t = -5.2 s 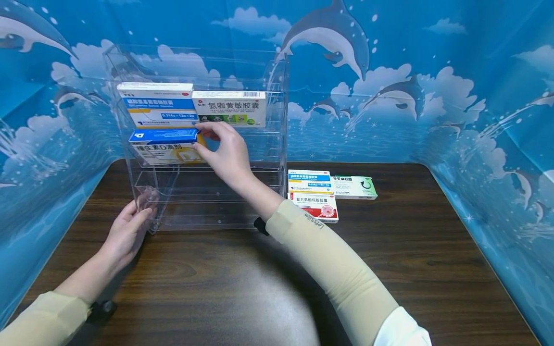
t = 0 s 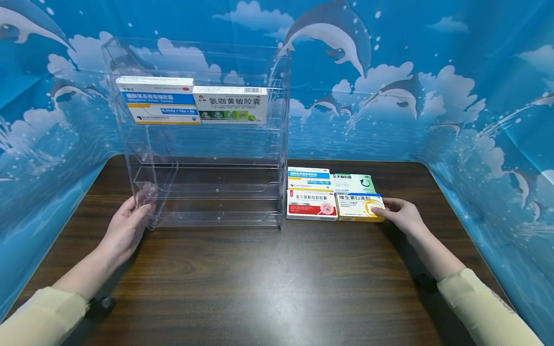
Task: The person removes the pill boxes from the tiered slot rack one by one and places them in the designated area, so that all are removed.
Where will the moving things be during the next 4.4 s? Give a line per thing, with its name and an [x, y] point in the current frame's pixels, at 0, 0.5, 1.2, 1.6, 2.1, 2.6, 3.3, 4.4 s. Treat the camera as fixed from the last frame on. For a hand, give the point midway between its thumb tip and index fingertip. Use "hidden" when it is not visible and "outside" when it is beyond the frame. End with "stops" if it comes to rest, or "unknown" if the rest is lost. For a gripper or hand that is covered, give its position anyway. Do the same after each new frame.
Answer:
right hand: [373, 204] [372, 203] [376, 195] [376, 174] [347, 147] [308, 129] [258, 105] [237, 91]

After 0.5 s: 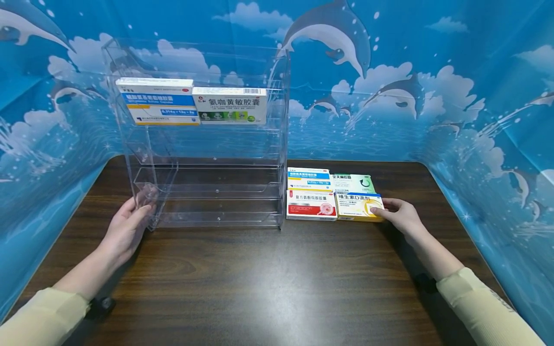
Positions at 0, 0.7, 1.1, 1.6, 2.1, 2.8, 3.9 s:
right hand: [372, 203] [376, 195] [376, 174] [347, 148] [307, 129] [257, 106] [237, 91]

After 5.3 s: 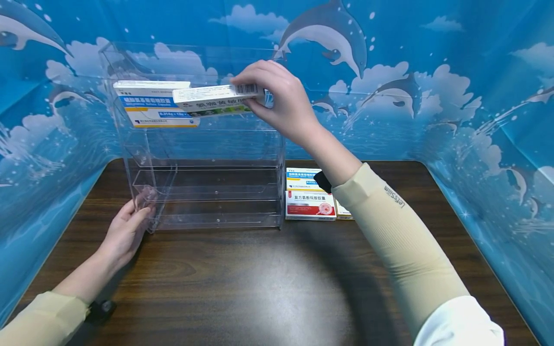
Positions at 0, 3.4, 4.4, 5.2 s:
white cold capsule box with green picture strip: [219, 100] [315, 237] stops
right hand: [231, 90] [320, 224] [320, 231] [318, 245]

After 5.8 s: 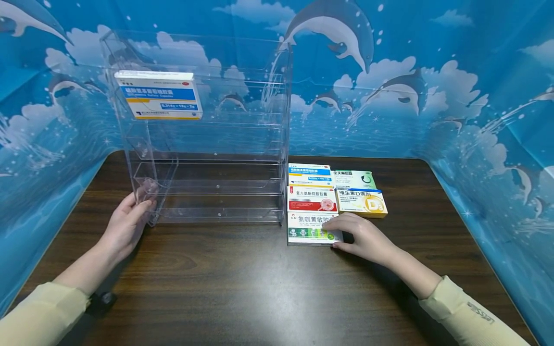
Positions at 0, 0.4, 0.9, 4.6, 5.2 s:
white glucosamine box with blue and yellow stripes: [158, 95] [158, 95] [158, 95] [175, 93] [184, 81]

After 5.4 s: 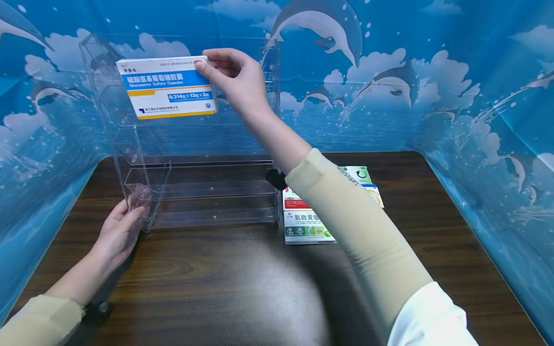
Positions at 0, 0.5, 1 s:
white glucosamine box with blue and yellow stripes: [168, 87] [194, 128] hidden
right hand: [196, 60] [220, 95] unknown

